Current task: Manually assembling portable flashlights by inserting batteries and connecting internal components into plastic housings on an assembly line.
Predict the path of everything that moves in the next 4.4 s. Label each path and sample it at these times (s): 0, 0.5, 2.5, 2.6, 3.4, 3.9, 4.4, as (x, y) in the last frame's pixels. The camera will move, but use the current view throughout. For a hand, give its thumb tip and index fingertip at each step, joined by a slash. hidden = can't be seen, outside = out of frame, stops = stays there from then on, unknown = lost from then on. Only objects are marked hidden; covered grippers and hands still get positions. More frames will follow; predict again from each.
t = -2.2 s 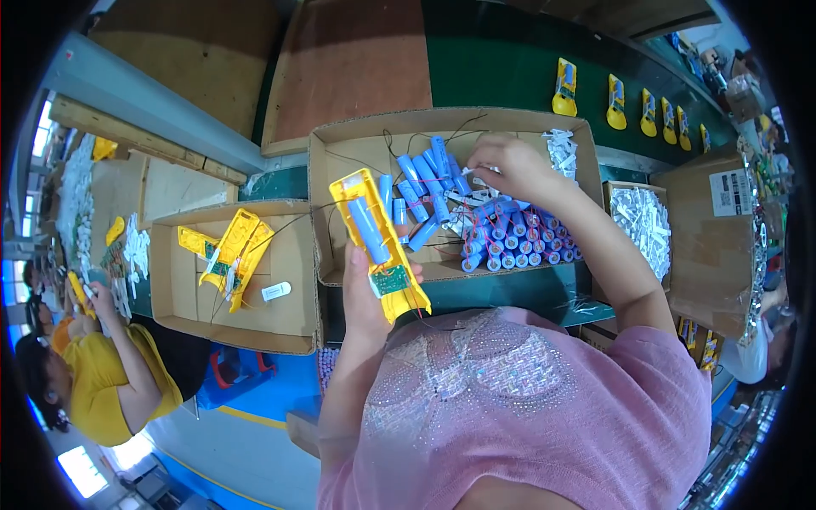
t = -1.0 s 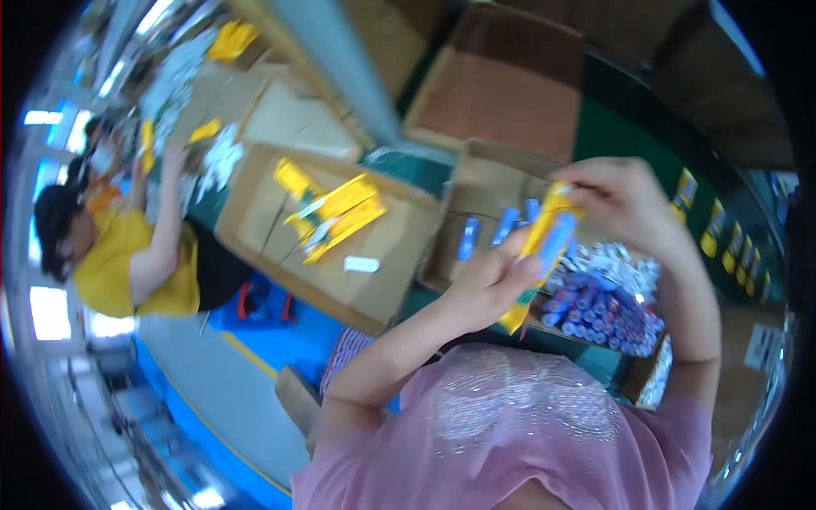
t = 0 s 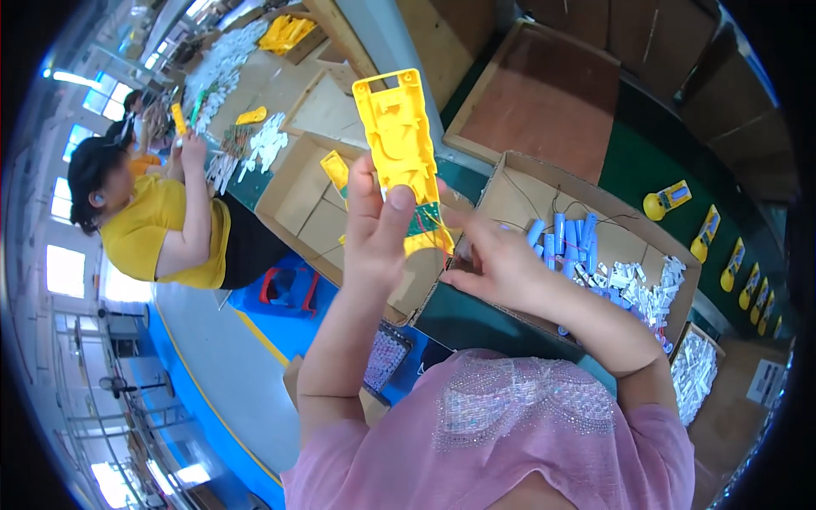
yellow flashlight housing: (403, 163) (474, 243) (507, 275) (502, 279) (461, 241) (529, 276) (500, 247)
left hand: (404, 186)/(392, 149) (460, 241)/(479, 233) (488, 286)/(504, 273) (484, 298)/(499, 282) (436, 256)/(450, 217) (526, 322)/(515, 266) (512, 295)/(490, 244)
right hand: (454, 276)/(451, 225) (540, 202)/(530, 181) (542, 210)/(533, 194) (532, 218)/(521, 208) (523, 293)/(533, 298) (531, 273)/(535, 227) (504, 270)/(515, 265)

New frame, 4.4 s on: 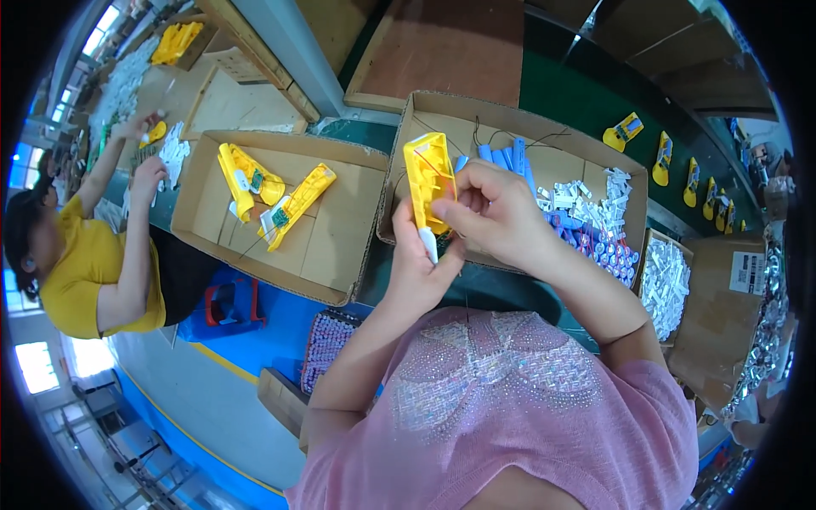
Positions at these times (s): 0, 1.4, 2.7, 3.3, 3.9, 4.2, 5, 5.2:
yellow flashlight housing: (432, 191) (425, 217) (478, 223) (483, 220) (604, 96) (569, 112) (583, 116) (602, 116)
yellow flashlight housing: (236, 181) (236, 181) (236, 181) (236, 181) (241, 165) (213, 198) (172, 190) (226, 133)
blue cylindrical battery: hidden (426, 209) (474, 205) (487, 208) (615, 87) (581, 107) (595, 112) (599, 112)
left hand: (458, 240)/(421, 190) (445, 241)/(416, 208) (462, 222)/(476, 206) (486, 235)/(481, 206) (252, 170)/(226, 176) (222, 204)/(217, 201) (153, 214)/(170, 181) (201, 177)/(246, 135)
right hand: (442, 214)/(454, 206) (419, 223)/(421, 186) (513, 203)/(515, 192) (503, 160)/(511, 156) (620, 62)/(621, 62) (601, 112)/(596, 105) (612, 105)/(619, 99) (552, 73)/(541, 48)

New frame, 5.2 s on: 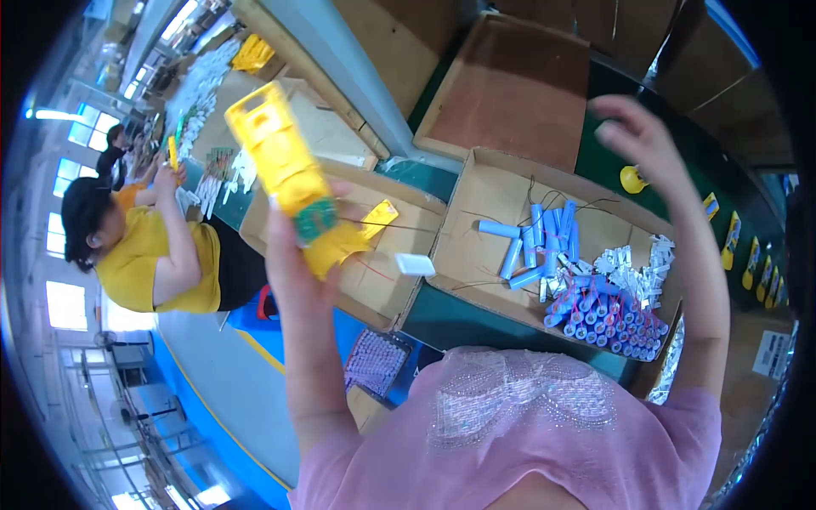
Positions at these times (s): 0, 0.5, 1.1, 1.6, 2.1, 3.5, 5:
yellow flashlight housing: (296, 178) (357, 197) (449, 266) (477, 289) (459, 293) (421, 277) (417, 240)
blue cylindrical battery: (653, 170) (655, 193) stops
left hand: (272, 210)/(314, 179) (375, 225)/(369, 192) (457, 277)/(475, 256) (499, 305)/(507, 276) (502, 333)/(448, 242) (470, 314)/(446, 253) (434, 256)/(425, 232)
right hand: (602, 135)/(594, 107) (503, 242)/(495, 235) (501, 206)/(501, 204) (508, 221)/(495, 226) (484, 211)/(486, 226) (457, 211)/(443, 196) (450, 278)/(456, 273)

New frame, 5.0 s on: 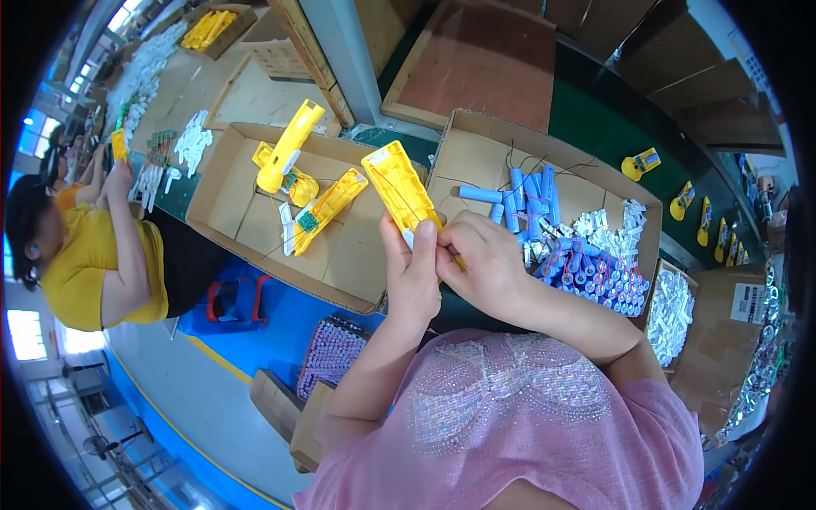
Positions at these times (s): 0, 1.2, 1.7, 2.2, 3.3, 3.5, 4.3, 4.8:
yellow flashlight housing: (411, 204) (436, 221) (459, 243) (478, 245) (495, 227) (514, 227) (608, 152) (642, 154)
yellow flashlight housing: (289, 145) (289, 145) (289, 145) (289, 145) (289, 145) (289, 145) (253, 136) (374, 83)
blue cylindrical battery: hidden (447, 223) (460, 229) (481, 234) (501, 215) (523, 213) (616, 145) (651, 149)
small white plastic clip: hidden hidden hidden hidden (528, 193) (511, 172) hidden hidden
left hand: (420, 224)/(403, 201) (463, 256)/(438, 219) (430, 256)/(429, 233) (432, 258)/(436, 229) (476, 234)/(483, 219) (503, 240)/(499, 224) (269, 156)/(245, 141) (388, 161)/(363, 105)
right hand: (439, 248)/(447, 241) (448, 222)/(453, 190) (563, 220)/(560, 212) (576, 229)/(577, 223) (539, 197)/(539, 198) (521, 173)/(531, 170) (624, 129)/(619, 125) (455, 266)/(432, 240)

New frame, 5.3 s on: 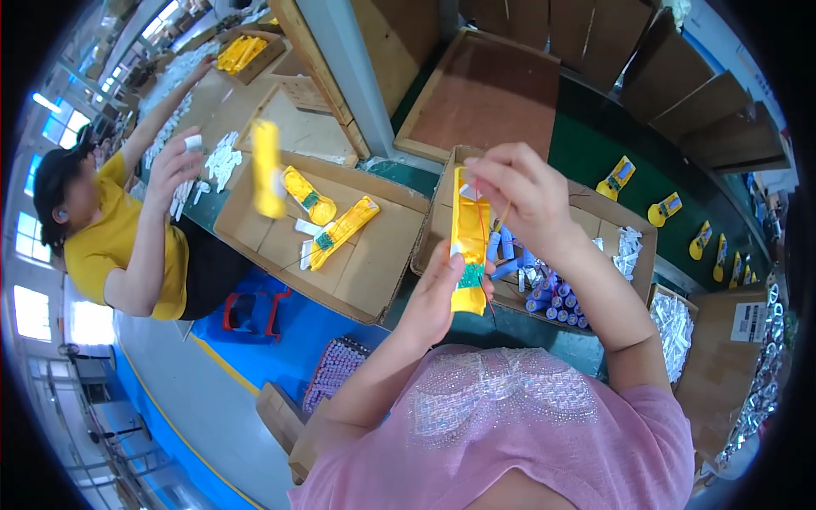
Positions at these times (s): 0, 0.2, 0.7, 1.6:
left hand: (455, 253)/(474, 240) (463, 259)/(487, 247) (459, 252)/(483, 245) (478, 278)/(457, 229)
right hand: (482, 182)/(476, 170) (494, 182)/(488, 171) (493, 191)/(479, 175) (494, 220)/(502, 216)

